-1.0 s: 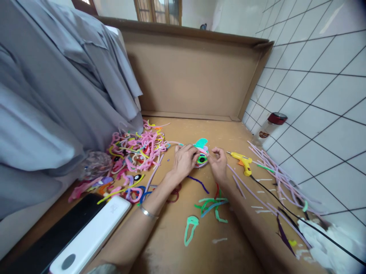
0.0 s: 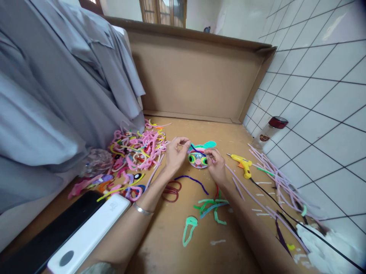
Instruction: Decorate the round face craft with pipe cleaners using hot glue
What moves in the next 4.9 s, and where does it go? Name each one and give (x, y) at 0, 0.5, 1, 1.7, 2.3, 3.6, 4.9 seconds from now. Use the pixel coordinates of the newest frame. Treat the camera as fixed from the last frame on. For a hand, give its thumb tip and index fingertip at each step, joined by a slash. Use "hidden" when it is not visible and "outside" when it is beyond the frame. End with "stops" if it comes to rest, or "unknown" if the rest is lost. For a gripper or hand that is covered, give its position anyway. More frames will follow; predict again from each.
short dark blue pipe cleaner: (197, 150) (198, 151) (200, 153) (201, 154) (202, 156) (201, 157) (204, 155)
left hand: (188, 142)/(189, 143) (195, 151)/(196, 148) (196, 153)/(196, 154) (198, 154)/(197, 156) (201, 156)/(200, 157) (198, 155)/(199, 156) (199, 153)/(197, 155)
right hand: (207, 156)/(203, 154) (208, 155)/(203, 154) (208, 156)/(203, 155) (207, 156)/(203, 153) (203, 157)/(204, 158) (204, 157)/(205, 160) (221, 152)/(224, 158)

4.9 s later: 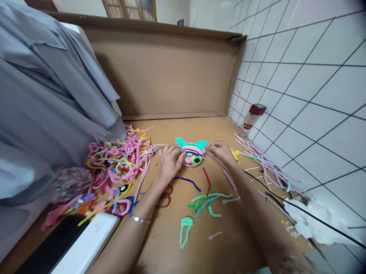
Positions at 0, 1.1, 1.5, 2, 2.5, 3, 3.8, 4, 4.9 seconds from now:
left hand: (185, 152)/(184, 154) (183, 153)/(183, 154) (183, 152)/(182, 154) (180, 151)/(177, 156) (188, 157)/(186, 157) stops
right hand: (207, 147)/(211, 153) (200, 156)/(202, 160) (198, 155)/(201, 153) (192, 156)/(195, 150) stops

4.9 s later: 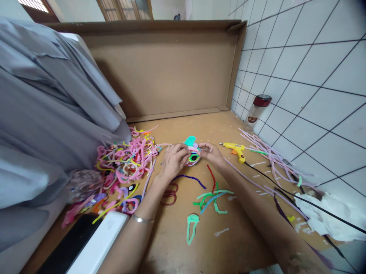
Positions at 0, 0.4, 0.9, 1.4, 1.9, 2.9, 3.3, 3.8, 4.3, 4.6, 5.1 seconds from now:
round pipe-cleaner face craft with green ears: (192, 155) (191, 155) (192, 155) (192, 155) (190, 154) (181, 158) stops
yellow hot glue gun: (236, 148) (236, 148) (236, 148) (232, 147) (231, 128) (210, 127) stops
right hand: (195, 154)/(197, 147) (195, 153)/(198, 147) (212, 148)/(215, 146) (230, 150)/(237, 150) (228, 132)/(235, 133) (216, 133)/(223, 134) stops

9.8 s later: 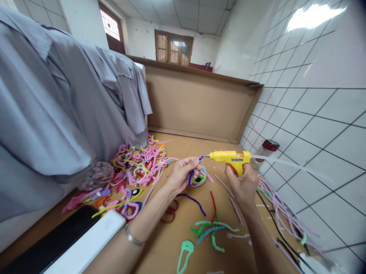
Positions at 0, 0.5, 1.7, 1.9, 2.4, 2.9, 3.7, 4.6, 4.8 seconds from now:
yellow hot glue gun: (232, 158) (234, 158) (232, 158) (234, 158) (240, 168) (239, 178) (241, 181) stops
left hand: (203, 160)/(200, 168) (203, 161)/(200, 168) (203, 161)/(200, 169) (202, 160)/(199, 168) (196, 162)/(194, 164) (195, 171)/(195, 172) (194, 173)/(195, 176) stops
right hand: (229, 165)/(232, 165) (230, 165)/(233, 166) (229, 165)/(233, 166) (230, 164)/(234, 166) (237, 172)/(244, 174) (238, 177)/(247, 180) (200, 174)/(201, 166) stops

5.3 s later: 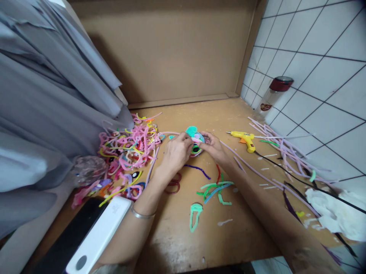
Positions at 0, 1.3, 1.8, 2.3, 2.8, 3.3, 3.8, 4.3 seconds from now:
left hand: (191, 144)/(192, 146) (190, 144)/(193, 146) (194, 144)/(197, 143) (191, 141)/(193, 141) stops

